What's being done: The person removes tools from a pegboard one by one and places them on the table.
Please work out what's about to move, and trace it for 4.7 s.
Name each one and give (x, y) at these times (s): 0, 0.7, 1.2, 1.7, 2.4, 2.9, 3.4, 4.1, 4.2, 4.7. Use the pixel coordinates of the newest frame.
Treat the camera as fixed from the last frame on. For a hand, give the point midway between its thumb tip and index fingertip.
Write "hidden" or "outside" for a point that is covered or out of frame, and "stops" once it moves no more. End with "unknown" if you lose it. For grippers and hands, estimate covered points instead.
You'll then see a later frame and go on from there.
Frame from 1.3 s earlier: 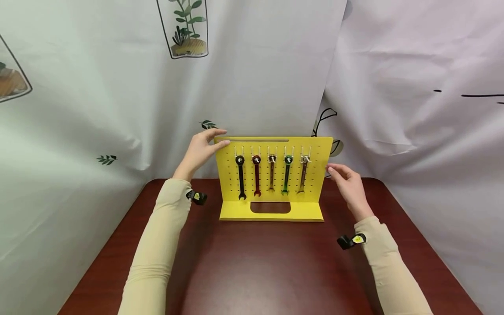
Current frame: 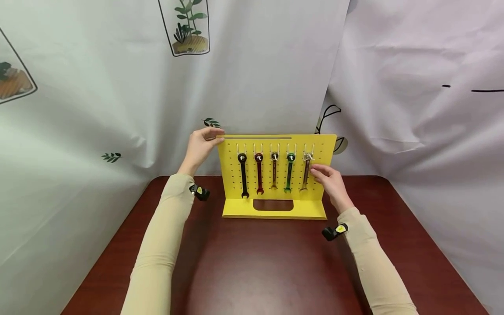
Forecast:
silver wrench: (306, 172) (305, 174) (307, 177) (308, 177) (310, 179) (313, 179) (321, 179) (348, 179) (349, 182) (348, 190)
right hand: (310, 168) (305, 168) (306, 166) (307, 167) (308, 167) (311, 169) (320, 166) (347, 166) (348, 168) (347, 177)

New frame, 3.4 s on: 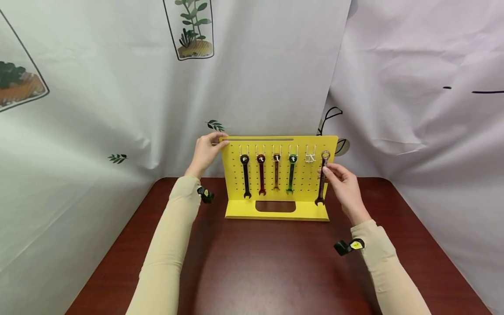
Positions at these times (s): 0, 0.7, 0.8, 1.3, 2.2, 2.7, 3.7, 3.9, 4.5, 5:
silver wrench: (322, 179) (349, 180) (350, 183) (349, 191) (341, 209) (339, 212) (339, 219) stops
right hand: (322, 167) (348, 167) (349, 169) (348, 178) (338, 194) (335, 199) (334, 209) stops

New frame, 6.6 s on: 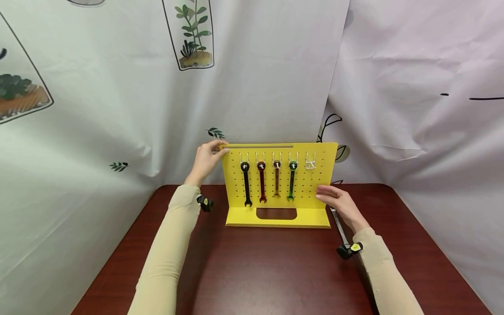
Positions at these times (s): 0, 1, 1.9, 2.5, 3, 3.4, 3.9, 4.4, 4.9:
green wrench: (291, 182) (291, 182) (292, 181) (292, 182) (292, 182) (292, 184) (294, 187) (305, 186) (324, 183)
right hand: (315, 192) (293, 182) (289, 181) (289, 180) (288, 180) (289, 182) (291, 185) (304, 184) (322, 180)

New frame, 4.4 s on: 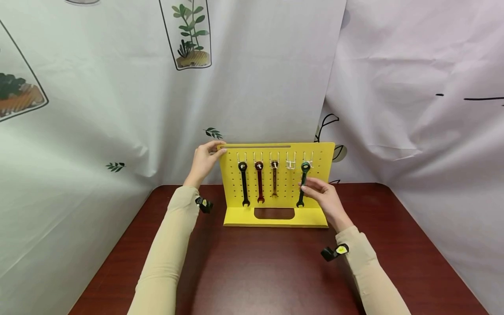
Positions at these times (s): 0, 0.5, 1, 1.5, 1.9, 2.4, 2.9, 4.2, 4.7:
green wrench: (302, 186) (321, 183) (336, 186) (343, 193) (349, 200) (352, 209) (352, 221) (348, 226) (348, 226)
right hand: (301, 184) (319, 180) (336, 179) (342, 186) (348, 194) (351, 203) (352, 216) (348, 225) (347, 224)

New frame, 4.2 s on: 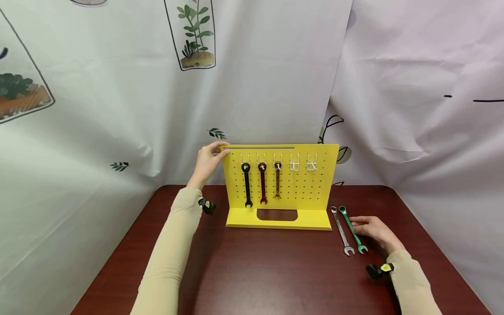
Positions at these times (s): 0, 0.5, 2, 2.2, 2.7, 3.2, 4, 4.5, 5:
right hand: (352, 227) (351, 227) (352, 228) (352, 228) (342, 216) (327, 204) (307, 196) (298, 194) (290, 188)

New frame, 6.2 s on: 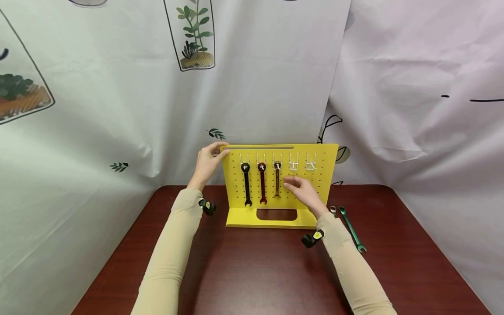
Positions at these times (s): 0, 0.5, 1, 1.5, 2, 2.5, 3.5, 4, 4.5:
right hand: (281, 182) (278, 182) (273, 184) (271, 184) (272, 184) (272, 183) (273, 186) stops

